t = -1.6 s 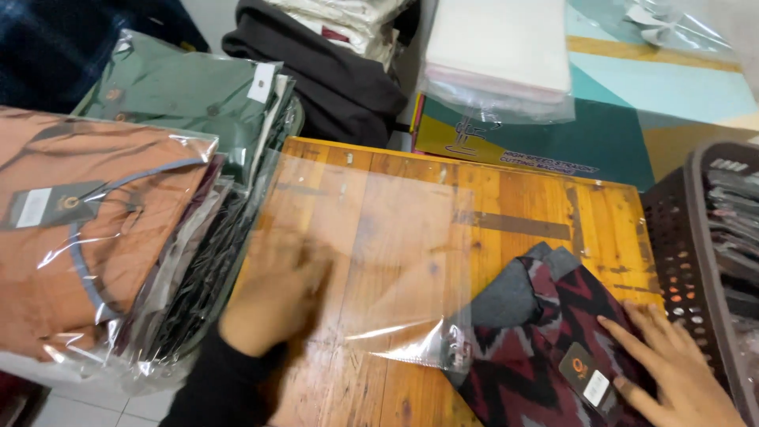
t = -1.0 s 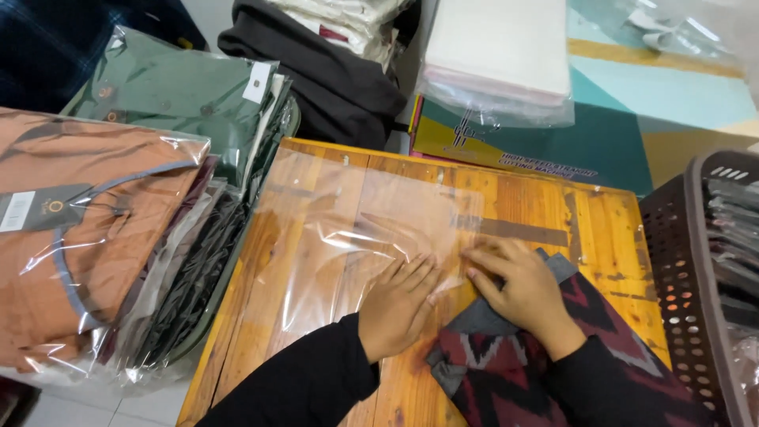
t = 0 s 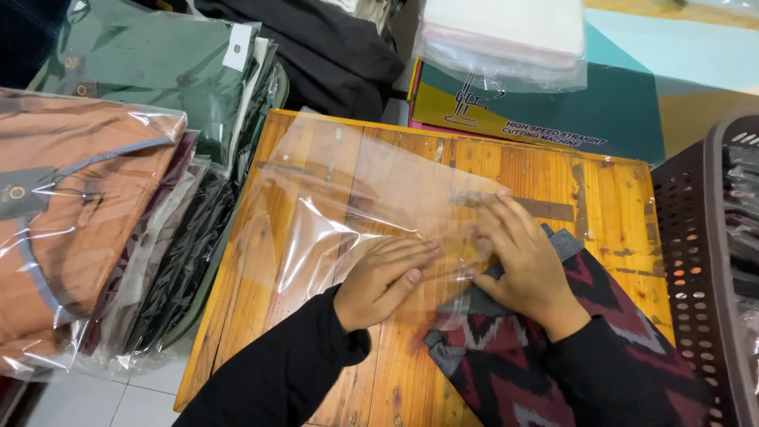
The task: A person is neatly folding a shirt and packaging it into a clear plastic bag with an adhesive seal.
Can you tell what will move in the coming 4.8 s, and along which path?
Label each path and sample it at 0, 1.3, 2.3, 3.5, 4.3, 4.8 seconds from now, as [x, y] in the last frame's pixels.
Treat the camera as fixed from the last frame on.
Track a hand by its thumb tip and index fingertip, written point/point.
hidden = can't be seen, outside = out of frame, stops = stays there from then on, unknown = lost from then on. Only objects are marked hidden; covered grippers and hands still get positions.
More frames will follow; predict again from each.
maroon zigzag patterned shirt: [546, 342] [546, 342] [541, 342] [485, 371] [495, 345] [493, 337]
clear plastic bag: [374, 225] [467, 164] [364, 216] [369, 213] [379, 211] [383, 204]
left hand: [419, 274]/[440, 256] [412, 214]/[403, 170] [402, 295]/[412, 223] [399, 249]/[423, 231] [419, 302]/[432, 241] [422, 301]/[434, 233]
right hand: [462, 266]/[471, 235] [504, 197]/[502, 194] [566, 274]/[604, 260] [483, 281]/[499, 269] [507, 244]/[548, 231] [515, 239]/[547, 209]

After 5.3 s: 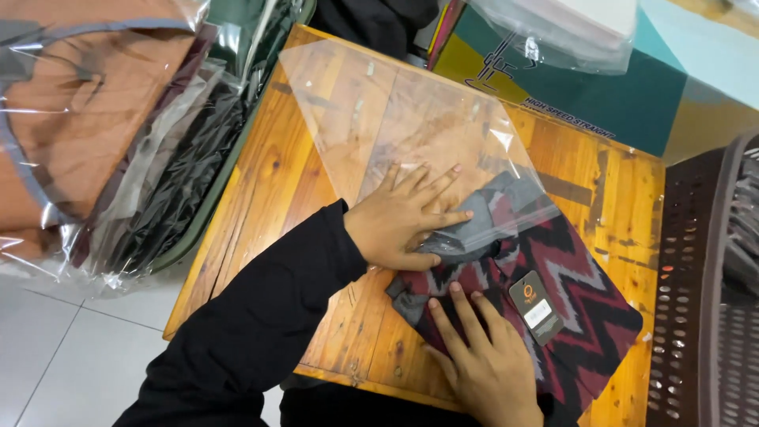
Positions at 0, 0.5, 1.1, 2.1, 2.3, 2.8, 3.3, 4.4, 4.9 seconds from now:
maroon zigzag patterned shirt: [516, 291] [518, 290] [518, 286] [528, 287] [522, 286] [521, 284] [522, 285] [520, 276] [519, 279]
clear plastic bag: [415, 154] [414, 156] [422, 149] [428, 159] [433, 155] [445, 155] stops
left hand: [439, 263]/[473, 215] [446, 240]/[474, 206] [395, 277]/[398, 239] [398, 272]/[392, 282] [394, 266]/[386, 279] [387, 258]/[382, 272] [383, 265]/[370, 233] [385, 248]/[387, 240] [401, 260]/[398, 262]
right hand: [426, 344]/[433, 304] [477, 329]/[456, 295] [452, 328]/[432, 289] [445, 315]/[437, 277] [435, 302]/[429, 263] [423, 295]/[418, 267] [418, 287]/[423, 275] [400, 300]/[419, 257] [418, 310]/[418, 252]

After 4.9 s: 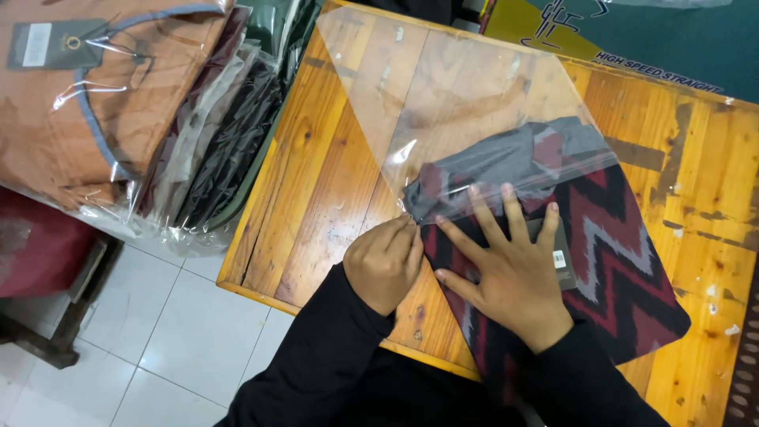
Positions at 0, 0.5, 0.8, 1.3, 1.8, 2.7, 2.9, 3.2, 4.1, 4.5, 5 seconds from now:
maroon zigzag patterned shirt: [548, 249] [521, 247] [518, 249] [474, 289] [476, 292] [440, 307] [464, 311] [481, 338] [511, 238] [517, 227] [528, 198]
clear plastic bag: [468, 116] [462, 120] [459, 125] [521, 163] [522, 165] [448, 219] [475, 228] [492, 256] [519, 218] [525, 217] [532, 198]
left hand: [417, 226]/[415, 228] [427, 242]/[424, 233] [471, 280]/[435, 193] [408, 235]/[397, 173] [419, 207]/[428, 186] [359, 320]/[364, 265] [365, 301]/[375, 255] [380, 335]/[394, 316] [430, 318]/[399, 223] [444, 323]/[399, 233] [421, 265]/[399, 215]
right hand: [436, 277]/[437, 219] [565, 211]/[567, 226] [586, 182]/[597, 135] [611, 302]/[613, 280] [612, 255]/[620, 243] [569, 364]/[562, 325] [586, 325]/[565, 316] [588, 378]/[578, 341] [542, 377]/[595, 306] [551, 348]/[592, 315] [558, 327]/[610, 300]

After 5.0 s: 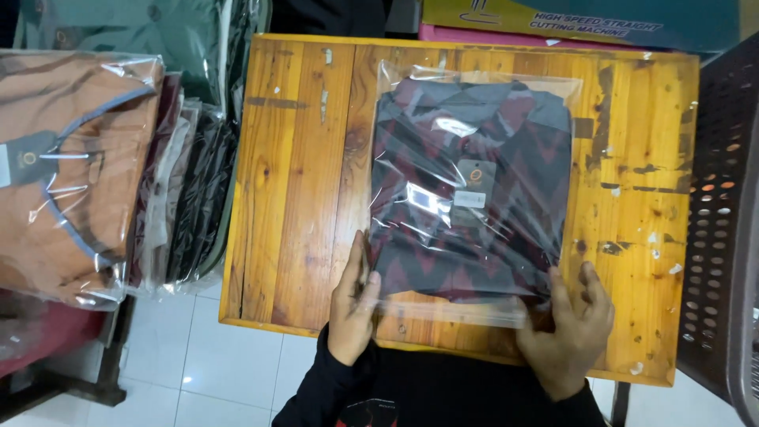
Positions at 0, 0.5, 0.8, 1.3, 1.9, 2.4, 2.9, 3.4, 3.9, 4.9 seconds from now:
maroon zigzag patterned shirt: [468, 192] [465, 195] [466, 184] [461, 177] [465, 176] [464, 175] [464, 175] [465, 172] [463, 178] [459, 174]
left hand: [380, 276]/[357, 232] [365, 292]/[355, 251] [370, 300]/[354, 255] [372, 282]/[357, 260] [370, 270]/[368, 252] [366, 272]/[370, 253] [366, 276]/[377, 266] [450, 230]/[435, 168] [454, 238]/[440, 174] [453, 161]/[444, 104]
right hand: [515, 299]/[549, 271] [430, 281]/[421, 279] [423, 263]/[422, 269] [513, 285]/[533, 275] [498, 295]/[576, 260] [522, 298]/[552, 272] [524, 304]/[527, 291] [485, 214]/[509, 150] [466, 214]/[484, 157] [491, 141]/[513, 82]

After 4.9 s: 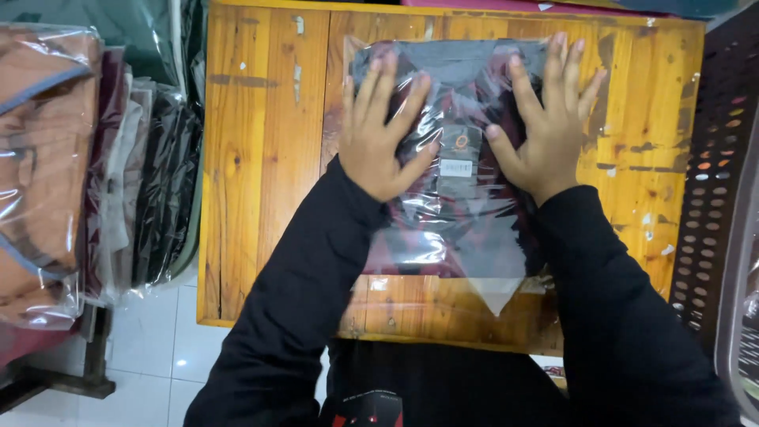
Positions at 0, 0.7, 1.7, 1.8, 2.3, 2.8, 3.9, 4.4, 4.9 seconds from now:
maroon zigzag patterned shirt: [448, 160] [455, 166] [549, 138] [562, 111] [478, 146] stops
clear plastic bag: [448, 172] [455, 177] [546, 144] [565, 123] [478, 163] [476, 157] [483, 164] [482, 162] [487, 168]
thin adhesive liner strip: hidden hidden hidden hidden [504, 302] [486, 296] [486, 296] [486, 296] [488, 290]
left hand: [442, 149]/[431, 85] [416, 252]/[371, 191] [444, 257]/[462, 191] [463, 252]/[464, 186] [441, 274]/[445, 229] [412, 337]/[415, 287] [389, 328]/[395, 303] [390, 284]/[371, 249] [394, 280]/[373, 246]
right hand: [483, 126]/[507, 58] [477, 257]/[489, 204] [587, 254]/[600, 223] [616, 224]/[596, 190] [553, 290]/[554, 285] [522, 297]/[514, 257] [601, 289]/[589, 284] [394, 308]/[389, 292] [399, 318]/[398, 296]

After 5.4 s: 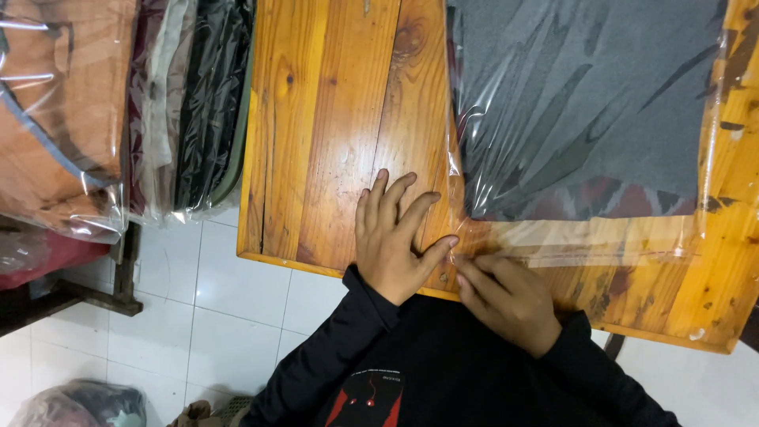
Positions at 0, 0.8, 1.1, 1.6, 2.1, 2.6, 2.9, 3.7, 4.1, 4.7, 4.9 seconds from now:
maroon zigzag patterned shirt: [587, 90] [587, 90] [587, 90] [587, 90] [568, 86] [551, 85] [554, 91] [554, 94] [543, 96] [548, 97] [544, 104]
clear plastic bag: [587, 111] [587, 113] [586, 113] [582, 108] [555, 108] [534, 108] [545, 114] [552, 116] [542, 119] stops
thin adhesive liner strip: [578, 259] [575, 257] [578, 254] [595, 253] [651, 311] [745, 281] outside outside outside outside outside
left hand: [456, 236]/[437, 199] [457, 238]/[437, 196] [457, 237]/[438, 195] [458, 241]/[440, 196] [431, 232]/[430, 203] [397, 202]/[389, 170] [399, 199]/[390, 170] [397, 203]/[404, 184] [400, 205]/[411, 211] [401, 214]/[409, 217] [391, 222]/[391, 224]
right hand: [459, 273]/[458, 263] [454, 265]/[454, 252] [451, 265]/[452, 252] [470, 268]/[459, 267] outside outside [636, 258]/[635, 257] [639, 259]/[644, 262] [642, 252]/[639, 256] [628, 254]/[623, 262] [624, 265]/[623, 272]

